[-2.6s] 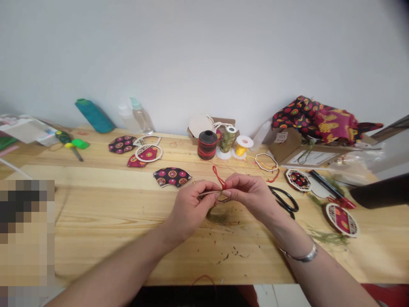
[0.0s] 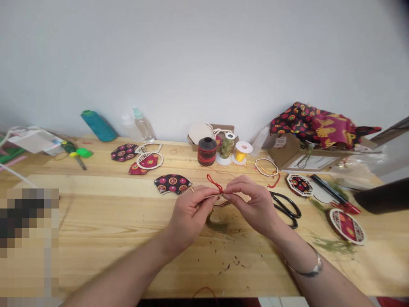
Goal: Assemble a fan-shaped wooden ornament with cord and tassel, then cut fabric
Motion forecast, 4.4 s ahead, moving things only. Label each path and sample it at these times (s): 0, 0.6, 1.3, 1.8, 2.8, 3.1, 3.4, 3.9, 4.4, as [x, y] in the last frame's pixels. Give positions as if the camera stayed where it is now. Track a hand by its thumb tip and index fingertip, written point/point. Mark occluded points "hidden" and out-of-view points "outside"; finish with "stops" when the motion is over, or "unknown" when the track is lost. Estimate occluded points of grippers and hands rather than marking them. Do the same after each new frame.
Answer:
fan-shaped wooden frame with red cord and tassel: [217, 199] [218, 202] [217, 199] [215, 195] [227, 213] [224, 208] stops
left hand: [216, 198]/[224, 194] [217, 201]/[224, 197] [216, 196]/[221, 194] [215, 192]/[215, 188] [226, 212]/[235, 213] [222, 205]/[229, 205] [218, 201]/[226, 201] [219, 202]/[225, 200] [219, 203]/[223, 202]
right hand: [226, 194]/[223, 195] [225, 197]/[222, 198] [224, 194]/[223, 193] [225, 193]/[225, 196] [235, 194]/[223, 193] [233, 192]/[232, 192] [224, 203]/[225, 195] [224, 200]/[222, 192] [224, 202]/[222, 190]

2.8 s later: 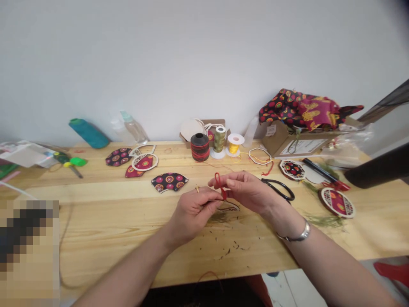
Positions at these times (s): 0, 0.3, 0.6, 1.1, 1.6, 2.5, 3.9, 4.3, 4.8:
fan-shaped wooden frame with red cord and tassel: [220, 202] [217, 198] [214, 196] [215, 197] [215, 198] [211, 193] [209, 185] stops
left hand: [221, 202]/[228, 202] [216, 195]/[222, 195] [212, 193]/[219, 191] [213, 193]/[218, 191] [214, 194]/[217, 193] [211, 190]/[214, 185] [202, 181]/[204, 176] [206, 182]/[207, 178] [205, 184]/[209, 182]
right hand: [225, 184]/[216, 184] [224, 182]/[224, 182] [216, 194]/[218, 186] [217, 191]/[215, 184] [217, 192]/[214, 182] [215, 191]/[215, 183] [221, 180]/[221, 181] [221, 181]/[221, 182] [222, 182]/[222, 184]

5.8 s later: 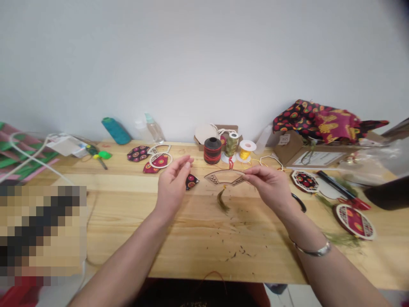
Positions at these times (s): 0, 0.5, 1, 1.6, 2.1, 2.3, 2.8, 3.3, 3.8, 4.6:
fan-shaped wooden frame with red cord and tassel: [226, 177] [258, 159] [300, 191] [307, 210] [308, 208] [304, 208] [299, 209] [297, 214] [295, 225] [213, 202]
fan-shaped black patterned fabric piece: [189, 181] [183, 181] [194, 195] [217, 212] [222, 212] [223, 213] [225, 213] [223, 215] [216, 215] [207, 216]
left hand: [190, 163]/[190, 156] [178, 192]/[178, 163] [185, 203]/[190, 171] [209, 219]/[212, 187] [230, 227]/[231, 204] [229, 226]/[232, 206] [231, 221]/[233, 209] [233, 233]/[232, 200] [198, 212]/[205, 207] [202, 212]/[204, 217]
right hand: [243, 175]/[242, 175] [275, 162]/[278, 160] [321, 198]/[330, 196] [332, 217]/[339, 213] [331, 216]/[338, 211] [327, 214]/[332, 211] [320, 213]/[324, 209] [317, 220]/[324, 214] [312, 226]/[318, 218] [237, 206]/[236, 204]

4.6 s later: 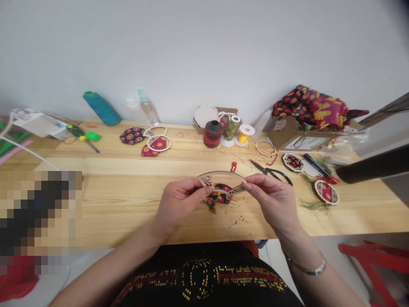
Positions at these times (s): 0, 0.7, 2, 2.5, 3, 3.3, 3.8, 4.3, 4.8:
fan-shaped wooden frame with red cord and tassel: [222, 181] [199, 179] [208, 175] [208, 175] [219, 187] [223, 179] [222, 187] [221, 190] [221, 191]
left hand: [214, 189]/[216, 194] [189, 187]/[190, 188] [198, 182]/[194, 184] [199, 183]/[198, 184] [212, 191]/[211, 193] [211, 188]/[214, 183] [220, 210]/[224, 206] [222, 217]/[226, 209] [217, 219]/[223, 225]
right hand: [243, 184]/[242, 182] [225, 204]/[220, 183] [233, 201]/[229, 182] [237, 194]/[236, 180] [241, 178]/[228, 187] [238, 181]/[235, 181] [235, 186]/[231, 187] [235, 189]/[232, 190] [237, 188]/[233, 190]

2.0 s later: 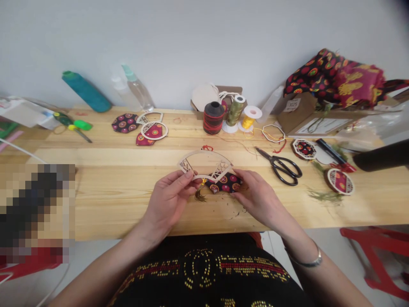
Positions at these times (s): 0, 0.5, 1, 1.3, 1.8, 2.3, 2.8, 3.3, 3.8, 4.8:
fan-shaped wooden frame with red cord and tassel: [206, 165] [206, 166] [219, 178] [223, 169] [223, 178] stops
left hand: [195, 173]/[191, 175] [196, 174]/[195, 175] [211, 183]/[211, 184] [210, 179]/[213, 173] [220, 203]/[225, 197] [222, 211]/[227, 201] [217, 212]/[224, 217] [203, 186]/[205, 170] [211, 191]/[208, 165] [212, 192]/[208, 167]
right hand: [235, 191]/[231, 171] [239, 185]/[239, 170] [244, 168]/[230, 177] [240, 171]/[237, 171] [237, 176]/[233, 177] [237, 179]/[234, 180] [239, 178]/[236, 179] [253, 175]/[246, 173] [238, 193]/[241, 174] [235, 193]/[241, 173]

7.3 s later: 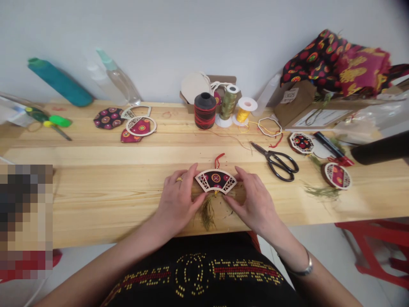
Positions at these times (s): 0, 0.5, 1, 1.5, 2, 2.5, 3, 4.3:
left hand: [202, 190]/[200, 163] [202, 189]/[201, 163] [204, 189]/[206, 174] [204, 190]/[206, 176] [203, 188]/[206, 176] [201, 186]/[206, 176] [202, 186]/[207, 176] [207, 187]/[208, 164]
right hand: [228, 194]/[234, 167] [229, 192]/[233, 166] [228, 192]/[229, 175] [228, 193]/[228, 175] [230, 187]/[228, 176] [229, 186]/[226, 177] stops

